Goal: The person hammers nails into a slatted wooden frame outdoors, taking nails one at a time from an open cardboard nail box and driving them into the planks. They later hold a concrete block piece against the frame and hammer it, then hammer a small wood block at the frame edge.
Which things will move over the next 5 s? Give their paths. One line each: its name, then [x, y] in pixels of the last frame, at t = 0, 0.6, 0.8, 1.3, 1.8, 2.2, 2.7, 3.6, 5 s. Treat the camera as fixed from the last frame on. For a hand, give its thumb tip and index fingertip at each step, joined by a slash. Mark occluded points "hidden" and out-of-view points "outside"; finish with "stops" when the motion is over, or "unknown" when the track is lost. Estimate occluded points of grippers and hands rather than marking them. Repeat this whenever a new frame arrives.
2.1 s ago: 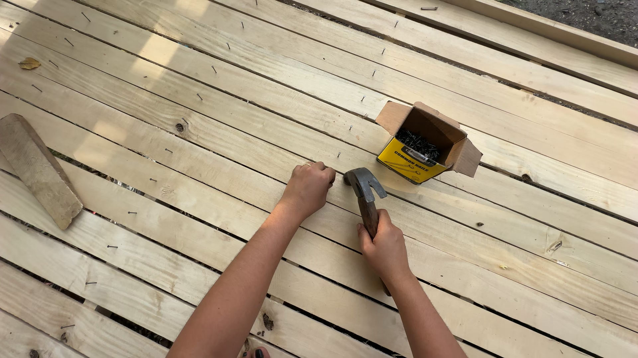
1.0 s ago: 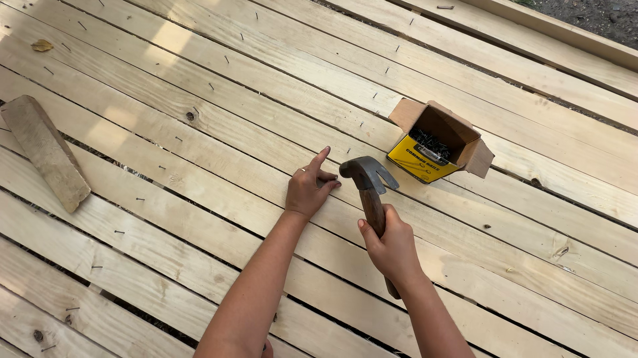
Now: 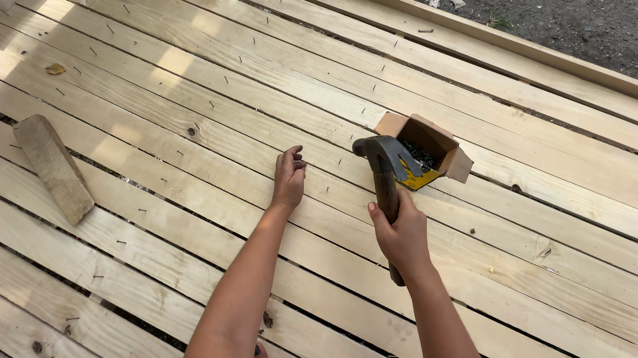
claw hammer with wooden handle: [387, 197] [469, 197] [466, 197] [463, 202] [463, 191] [393, 181] [367, 240] [364, 246] [341, 254]
small steel nail: hidden hidden hidden hidden [407, 148] [357, 182] [301, 219] [310, 216] [310, 215]
left hand: [299, 167]/[302, 144] [396, 159]/[396, 157] [398, 158]/[397, 154] [398, 160]/[400, 153] [412, 157]/[408, 152] [305, 162]/[302, 158] [304, 219]/[303, 217] [312, 219]/[309, 219] [312, 222]/[307, 223]
right hand: [368, 202]/[381, 206] [447, 196]/[451, 206] [445, 196]/[449, 206] [442, 200]/[445, 211] [440, 190]/[443, 196] [375, 184]/[378, 190] [352, 247]/[357, 244] [351, 255]/[356, 256] [332, 265]/[342, 257]

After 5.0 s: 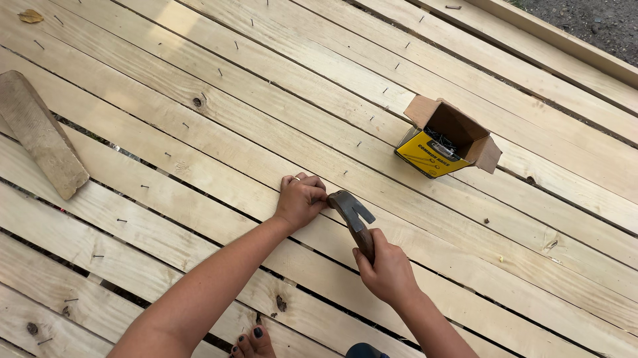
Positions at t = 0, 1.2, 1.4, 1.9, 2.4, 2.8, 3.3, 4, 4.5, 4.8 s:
claw hammer with wooden handle: [364, 239] [460, 143] [506, 139] [504, 144] [507, 128] [511, 126] [503, 126] [481, 139] [365, 221] [369, 221]
small steel nail: hidden hidden hidden hidden hidden hidden hidden [406, 150] [295, 236] [298, 236]
left hand: [329, 205]/[325, 206] [332, 158]/[345, 159] [405, 133]/[415, 132] [409, 147]/[402, 143] [399, 138]/[396, 136] [414, 129]/[416, 125] [422, 128]/[423, 126] [385, 136]/[379, 126] [282, 213]/[278, 213] [288, 216]/[287, 213]
right hand: [355, 249]/[365, 242] [446, 162]/[460, 160] [488, 153]/[501, 155] [485, 152]/[490, 159] [488, 132]/[492, 140] [491, 130]/[495, 138] [483, 130]/[486, 137] [461, 146]/[461, 148] [355, 234]/[360, 232] [361, 233]/[367, 231]

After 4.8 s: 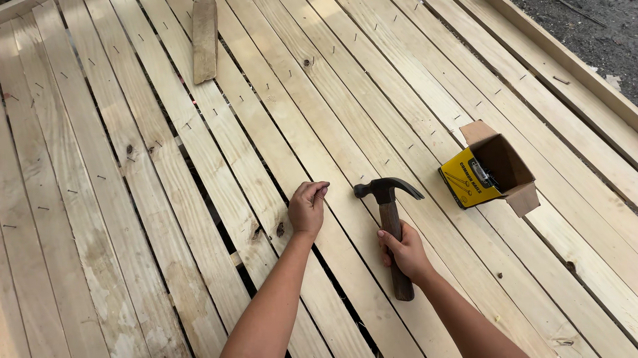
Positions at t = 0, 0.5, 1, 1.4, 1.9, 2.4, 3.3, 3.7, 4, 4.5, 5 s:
claw hammer with wooden handle: [391, 227] [395, 229] [396, 229] [392, 227] [385, 219] [385, 214] [542, 208] [480, 194] [484, 202] [500, 203] [487, 192]
open yellow cardboard nail box: [486, 171] [486, 171] [486, 171] [486, 171] [486, 171] [486, 171] [483, 171] [433, 190] stops
small steel nail: [326, 186] [336, 192] stops
left hand: [326, 185]/[327, 183] [338, 190]/[333, 190] [340, 191]/[337, 191] [345, 195]/[338, 180] [345, 194]/[335, 177] [312, 197]/[313, 168] [450, 179]/[458, 182] [426, 194]/[422, 185] [425, 183]/[425, 178] [433, 183]/[435, 176] [449, 206]/[445, 211]
right hand: [378, 232]/[384, 235] [382, 235]/[387, 237] [383, 234]/[388, 235] [379, 236]/[386, 237] [373, 226]/[384, 226] [371, 223]/[381, 222] [520, 202]/[522, 212] [458, 194]/[463, 202] [463, 202]/[468, 212] [480, 200]/[482, 210] [454, 203]/[465, 194]

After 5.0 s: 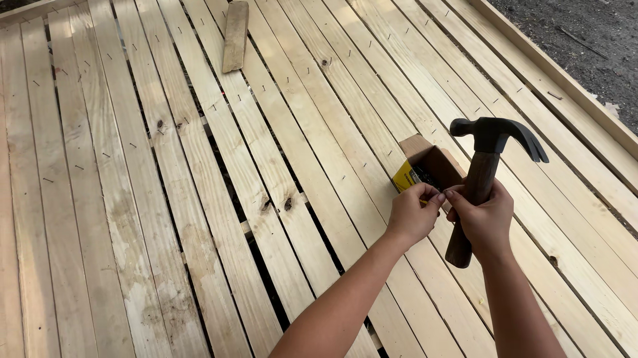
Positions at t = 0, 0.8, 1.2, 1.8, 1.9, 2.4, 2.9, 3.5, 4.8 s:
claw hammer with wooden handle: [478, 182] [395, 218] [389, 225] [378, 224] [376, 222] [381, 223] [356, 218] [352, 208] [478, 200]
small steel nail: [442, 195] [314, 187] [317, 189] [320, 190] [318, 190] [320, 191] [320, 193] [316, 189] [316, 189]
left hand: [444, 195]/[441, 200] [321, 186]/[318, 185] [322, 189]/[312, 181] [324, 192]/[312, 179] [323, 191]/[312, 178] [325, 194]/[316, 180] [329, 195]/[315, 175] [299, 189]/[295, 162] [420, 201]/[418, 187]
right hand: [448, 190]/[459, 184] [379, 231]/[389, 229] [374, 236]/[384, 234] [366, 235]/[377, 226] [363, 233]/[374, 224] [368, 234]/[380, 229] [347, 221]/[361, 226] [341, 212]/[356, 217] [471, 189]/[466, 206]

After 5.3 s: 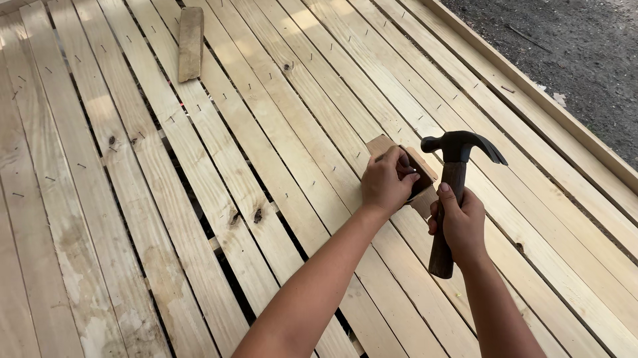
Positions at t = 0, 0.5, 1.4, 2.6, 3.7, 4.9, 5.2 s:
claw hammer with wooden handle: [452, 193] [360, 210] [349, 237] [347, 237] [340, 242] [313, 228] [321, 219]
small steel nail: [414, 174] [250, 206] [263, 215] [275, 210] [273, 211] [264, 209] [264, 209]
left hand: [412, 175]/[405, 170] [253, 203]/[250, 205] [269, 216]/[265, 218] [279, 213]/[274, 213] [276, 211]/[274, 211] [255, 220]/[253, 195] [248, 214]/[246, 190]
right hand: [442, 183]/[439, 198] [347, 210]/[355, 220] [340, 246]/[348, 250] [336, 246]/[345, 250] [328, 253]/[342, 253] [300, 238]/[315, 237] [309, 228]/[324, 231]

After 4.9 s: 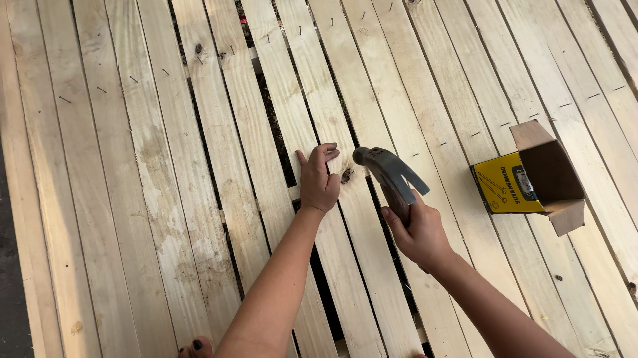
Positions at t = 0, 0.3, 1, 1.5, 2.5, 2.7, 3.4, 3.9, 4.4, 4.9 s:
claw hammer with wooden handle: [399, 203] [412, 197] [608, 219] [585, 215] [488, 193] [418, 204] [393, 225] stops
small steel nail: hidden hidden hidden hidden [374, 179] [313, 186] [311, 181] [311, 180] [317, 175] [312, 178]
left hand: [329, 175]/[334, 148] [323, 166]/[327, 140] [508, 188]/[508, 178] [515, 172]/[518, 170] [376, 184]/[368, 193] [317, 189]/[311, 195] [310, 181]/[311, 178] [309, 180]/[311, 179] [314, 180]/[317, 176] [314, 181]/[310, 169]
right hand: [382, 210]/[397, 213] [397, 203]/[411, 209] [582, 213]/[579, 221] [560, 211]/[559, 220] [466, 198]/[468, 204] [402, 209]/[408, 213] [382, 235]/[390, 232] stops

